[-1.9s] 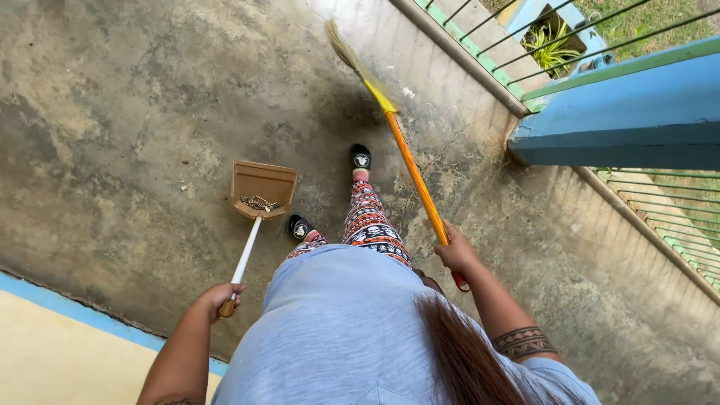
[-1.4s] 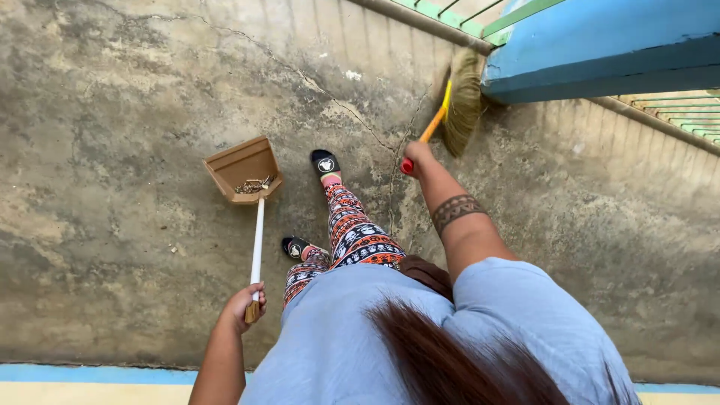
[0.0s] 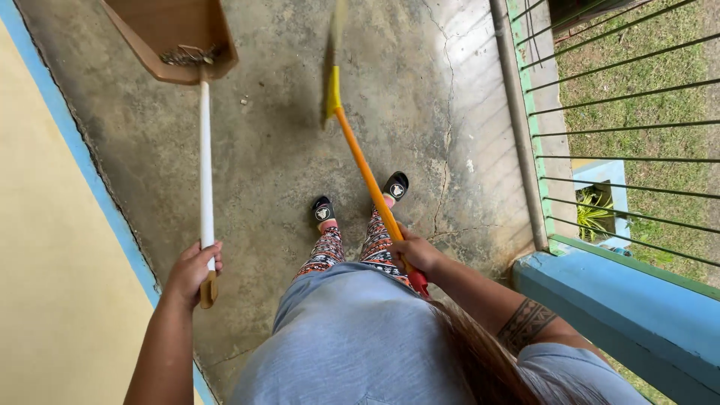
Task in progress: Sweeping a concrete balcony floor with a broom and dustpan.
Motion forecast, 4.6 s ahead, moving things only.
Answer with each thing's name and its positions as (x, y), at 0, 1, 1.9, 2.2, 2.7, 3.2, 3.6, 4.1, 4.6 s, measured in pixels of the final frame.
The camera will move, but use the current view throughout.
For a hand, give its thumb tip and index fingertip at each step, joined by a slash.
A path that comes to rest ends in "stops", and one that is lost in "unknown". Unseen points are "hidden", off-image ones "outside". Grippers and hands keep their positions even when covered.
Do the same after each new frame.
grass broom with orange handle: (347, 129) (303, 136) (338, 124) (179, 173) (116, 84) (38, 87) outside outside (245, 34)
brown dustpan with long white handle: (205, 90) (154, 112) (155, 107) (64, 69) outside outside outside outside outside
left hand: (220, 244)/(222, 246) (179, 263)/(185, 264) (188, 263)/(193, 262) (116, 240)/(123, 242) outside outside outside outside/(1, 29) (16, 6)/(22, 14)
right hand: (392, 249)/(394, 223) (355, 233)/(356, 198) (388, 220)/(386, 190) (287, 238)/(273, 212) (155, 148)/(160, 146) (105, 146)/(107, 131) (262, 72)/(271, 65) (203, 121)/(220, 100) (259, 112)/(274, 108)

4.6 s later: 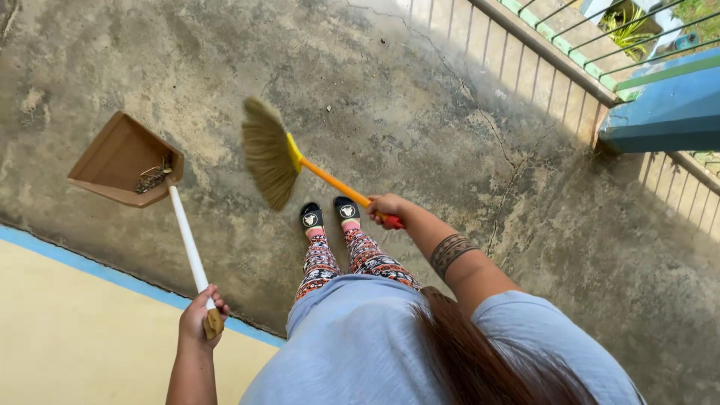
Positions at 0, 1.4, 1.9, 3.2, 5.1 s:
grass broom with orange handle: (311, 168) (362, 164) (534, 285) (611, 257) (538, 44)
brown dustpan with long white handle: (174, 194) (278, 177) (313, 193) (425, 142) (410, 121)
left hand: (208, 286)/(213, 288) (252, 220)/(251, 223) (265, 217)/(263, 222) (392, 165)/(391, 168) (375, 189)/(372, 191)
right hand: (368, 211)/(366, 196) (356, 234)/(359, 225) (486, 355)/(496, 345) (554, 286)/(558, 284) (507, 121)/(517, 106)

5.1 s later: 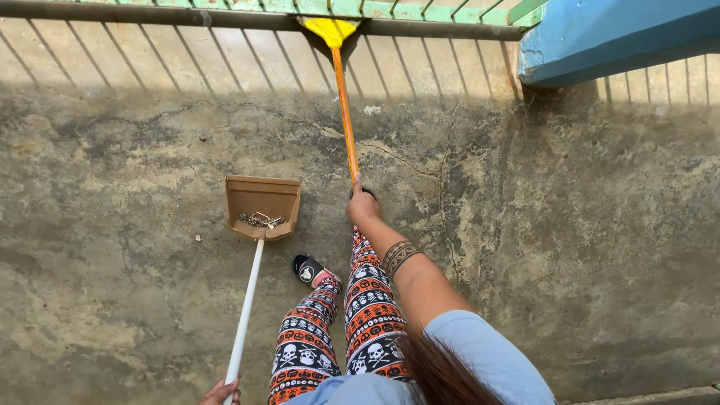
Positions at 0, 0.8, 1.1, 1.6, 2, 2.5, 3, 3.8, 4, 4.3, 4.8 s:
grass broom with orange handle: (341, 88) (282, 225) (430, 199) (204, 272) (249, 278) (333, 296) (173, 311) (407, 180) (332, 113) (175, 68) (78, 131)
brown dustpan with long white handle: (260, 244) (224, 326) (222, 342) (214, 381) (210, 379) (205, 385) (205, 399) (185, 317) (182, 307) (167, 298) (170, 294)
left hand: (238, 380)/(242, 372) outside outside outside outside outside outside outside outside outside/(224, 401) (234, 383)/(245, 378)
right hand: (356, 201)/(362, 172) (401, 353)/(393, 301) (442, 292)/(445, 267) (247, 349)/(256, 311) (386, 380)/(383, 327) (360, 339)/(364, 337) (298, 345)/(295, 320) (395, 208)/(399, 208) (317, 177)/(316, 176) (217, 166)/(219, 168) (185, 166)/(186, 150)

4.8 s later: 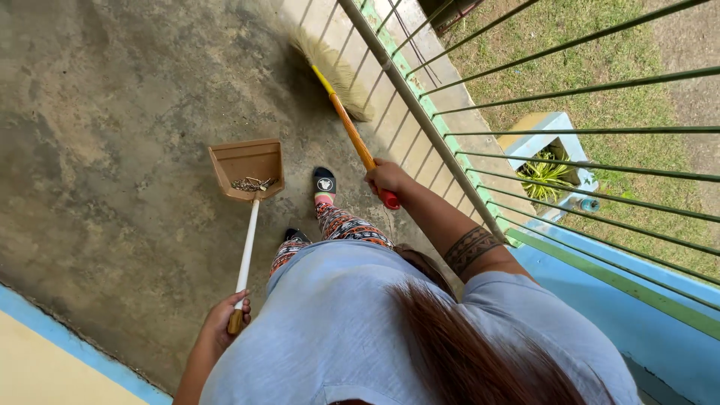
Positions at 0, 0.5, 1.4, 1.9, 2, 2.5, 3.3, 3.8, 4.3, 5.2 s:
grass broom with orange handle: (341, 110) (319, 58) (298, 171) (323, 168) (387, 178) (404, 236) (254, 227) (209, 319) (189, 215) (170, 175)
brown dustpan with long white handle: (255, 204) (238, 218) (189, 254) (147, 287) (149, 292) (167, 299) (79, 326) (75, 351) (83, 348) (94, 274)
left hand: (243, 289)/(248, 292) (253, 310)/(256, 313) (225, 335)/(229, 337) (206, 357)/(209, 355) (205, 358)/(209, 356) (215, 357)/(220, 356) (176, 390)/(180, 381) (175, 400)/(180, 391) (181, 392)/(186, 383) (219, 312)/(222, 301)
right hand: (367, 177)/(367, 166) (307, 108)/(310, 108) (308, 213)/(310, 216) (442, 265)/(447, 255) (512, 295)/(514, 281) (464, 265)/(474, 268) (364, 280)/(369, 266) (289, 304)/(296, 306) (275, 237)/(277, 232) (261, 188)/(264, 185)

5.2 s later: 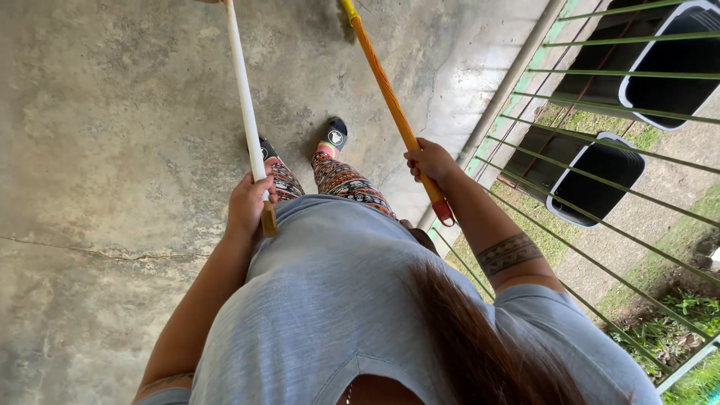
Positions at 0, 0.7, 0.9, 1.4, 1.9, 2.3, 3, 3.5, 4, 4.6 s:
grass broom with orange handle: (372, 58) (71, 109) (92, 56) outside outside outside outside outside outside outside
brown dustpan with long white handle: (233, 23) outside outside outside outside outside outside hidden hidden hidden
left hand: (269, 179)/(273, 172) outside/(6, 138) outside outside outside outside outside unknown
right hand: (405, 154)/(404, 153) (165, 151)/(173, 153) (172, 94)/(173, 97) (180, 96)/(196, 67) outside/(152, 8) outside outside outside outside outside

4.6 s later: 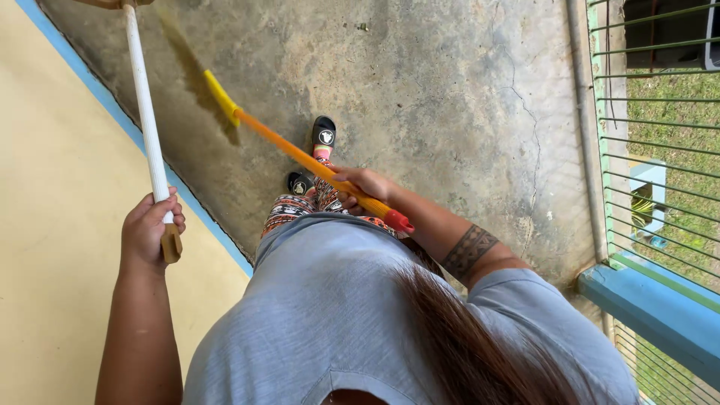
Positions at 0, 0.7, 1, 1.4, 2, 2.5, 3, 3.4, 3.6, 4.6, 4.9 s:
grass broom with orange handle: (259, 127) (345, 46) (140, 65) outside outside (401, 63) (532, 181) (518, 174) (480, 126) (387, 101) (354, 75)
brown dustpan with long white handle: (133, 28) outside outside outside outside (258, 4) (328, 36) (348, 37) (363, 32) outside outside
left hand: (171, 198)/(176, 192) (124, 149)/(135, 142) (47, 89)/(61, 85) outside (90, 16)/(91, 23) (184, 58)/(183, 63) (265, 38)/(263, 41) (278, 32)/(277, 38) (302, 11)/(302, 1) outside outside
right hand: (337, 180)/(327, 166) (374, 147)/(382, 122) (219, 120)/(214, 105) (240, 16)/(237, 15) (323, 73)/(330, 61) (401, 128)/(399, 130) (501, 241)/(509, 234) (488, 181)/(491, 182) (434, 150)/(453, 151) (333, 149)/(360, 145) (306, 185)/(333, 164)

